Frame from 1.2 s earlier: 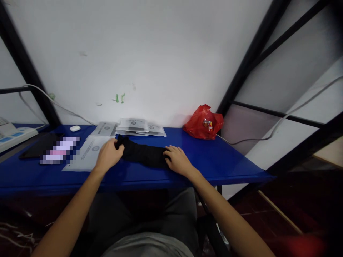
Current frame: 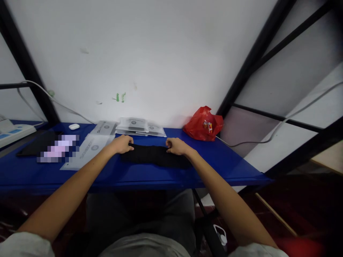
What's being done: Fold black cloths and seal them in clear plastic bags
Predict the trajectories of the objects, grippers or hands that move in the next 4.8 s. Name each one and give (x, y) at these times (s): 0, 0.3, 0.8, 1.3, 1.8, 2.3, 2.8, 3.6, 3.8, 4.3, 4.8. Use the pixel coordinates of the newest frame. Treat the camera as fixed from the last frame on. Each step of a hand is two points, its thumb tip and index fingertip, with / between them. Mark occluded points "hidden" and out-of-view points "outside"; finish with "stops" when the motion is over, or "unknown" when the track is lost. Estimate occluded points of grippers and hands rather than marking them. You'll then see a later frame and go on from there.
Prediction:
black cloth: (152, 155) (152, 147) (150, 155) (150, 150) (150, 155) (150, 154) (150, 152) (148, 153) stops
left hand: (132, 148)/(132, 146) (133, 139)/(134, 138) (135, 158)/(134, 152) (134, 155)/(133, 152) (138, 149)/(135, 147) (136, 154)/(133, 145) (135, 169)/(135, 162) (114, 168)/(123, 167) (116, 166)/(122, 166) (121, 151)/(124, 149) (129, 165)/(130, 158)
right hand: (169, 151)/(167, 148) (171, 142)/(168, 141) (164, 160)/(164, 154) (165, 155)/(164, 151) (168, 150)/(167, 151) (165, 153)/(165, 147) (167, 170)/(166, 160) (176, 165)/(172, 165) (177, 165)/(176, 166) (172, 155)/(174, 155) (169, 172)/(168, 161)

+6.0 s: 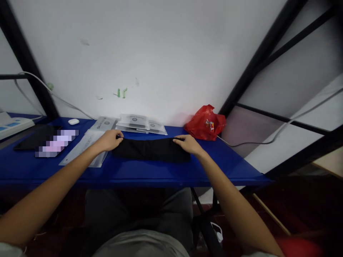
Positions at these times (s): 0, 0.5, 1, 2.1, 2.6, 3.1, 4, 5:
black cloth: (151, 150) (146, 151) (147, 150) (142, 156) (147, 152) (140, 150) (144, 150) (142, 151)
left hand: (122, 138)/(124, 138) (131, 151)/(130, 143) (128, 152)/(124, 144) (116, 134)/(115, 130) (136, 138)/(134, 130) (134, 144)/(132, 141) (139, 149)/(133, 148) (126, 138)/(127, 134)
right hand: (174, 140)/(172, 139) (157, 154)/(156, 146) (167, 152)/(167, 145) (165, 153)/(162, 147) (162, 158)/(157, 154) (149, 155)/(145, 146) (149, 156)/(146, 147) (162, 157)/(159, 150)

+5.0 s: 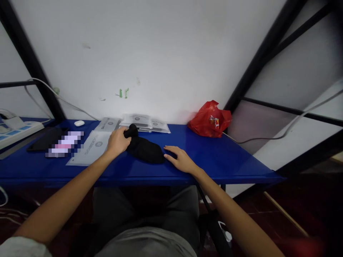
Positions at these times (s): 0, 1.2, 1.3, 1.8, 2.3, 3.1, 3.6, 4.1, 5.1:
black cloth: (145, 149) (149, 150) (147, 150) (142, 148) (147, 147) (185, 151) (175, 150) (176, 152) (173, 150)
clear plastic bag with logo: (93, 147) (93, 147) (93, 147) (79, 147) (81, 148) (150, 137) (141, 140) stops
left hand: (129, 137)/(129, 134) (142, 148)/(143, 142) (136, 146)/(137, 141) (113, 148)/(112, 149) (114, 150)/(116, 151) (147, 140)/(151, 142) (133, 144)/(140, 141) (132, 144)/(137, 141) (132, 143)/(137, 141)
right hand: (165, 155)/(163, 148) (157, 154)/(153, 147) (155, 153)/(151, 144) (143, 154)/(139, 145) (144, 153)/(141, 145) (156, 151)/(149, 144) (165, 149)/(164, 149) (175, 167)/(174, 149) (180, 156)/(170, 143)

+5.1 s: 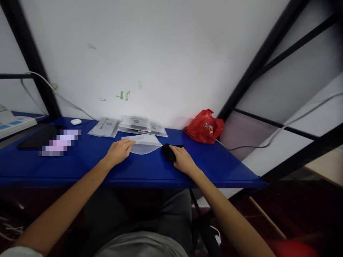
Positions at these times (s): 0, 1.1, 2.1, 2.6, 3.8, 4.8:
black cloth: (170, 153) (153, 156) (154, 153) (152, 155) (145, 145) hidden
clear plastic bag with logo: (143, 143) (150, 141) (147, 139) (142, 136) (140, 130) (143, 139)
left hand: (131, 145)/(136, 143) (139, 144)/(137, 147) (146, 143)/(145, 150) (149, 145)/(151, 150) (135, 142)/(139, 138) (145, 148)/(150, 146)
right hand: (177, 160)/(168, 147) (161, 159)/(152, 150) (160, 155)/(152, 148) (154, 154)/(148, 146) (148, 144)/(142, 138) unknown

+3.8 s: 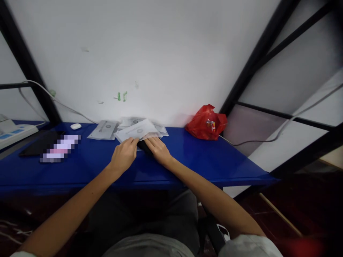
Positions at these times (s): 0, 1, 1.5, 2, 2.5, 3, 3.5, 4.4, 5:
black cloth: (145, 146) hidden hidden (143, 152) (140, 154) hidden hidden hidden hidden
clear plastic bag with logo: (137, 131) (140, 140) (145, 140) (145, 145) (145, 145) (141, 146) (141, 147) (141, 146) (134, 147)
left hand: (134, 144)/(138, 140) (144, 149)/(150, 147) (134, 151)/(139, 148) (132, 153)/(138, 148) (134, 153)/(140, 148) (130, 155)/(138, 151) (127, 162)/(133, 158) (126, 160)/(128, 160) (124, 148)/(124, 148)

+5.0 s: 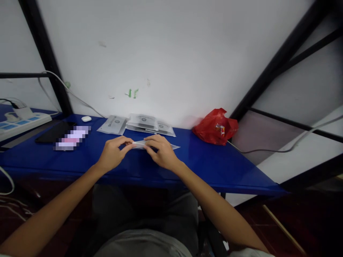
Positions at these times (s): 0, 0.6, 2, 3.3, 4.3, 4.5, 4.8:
clear plastic bag with logo: (144, 144) (145, 146) (147, 149) (148, 145) (148, 145) (149, 146) (147, 151)
left hand: (135, 144)/(134, 144) (139, 147)/(142, 149) (141, 150)/(143, 153) (126, 150)/(127, 145) (128, 149)/(130, 144) (131, 151)/(133, 146) (133, 153)/(133, 156)
right hand: (146, 147)/(142, 146) (145, 148)/(142, 147) (154, 152)/(151, 153) (172, 156)/(170, 150) (171, 153)/(169, 151) (168, 150)/(166, 151) (167, 148)/(166, 147)

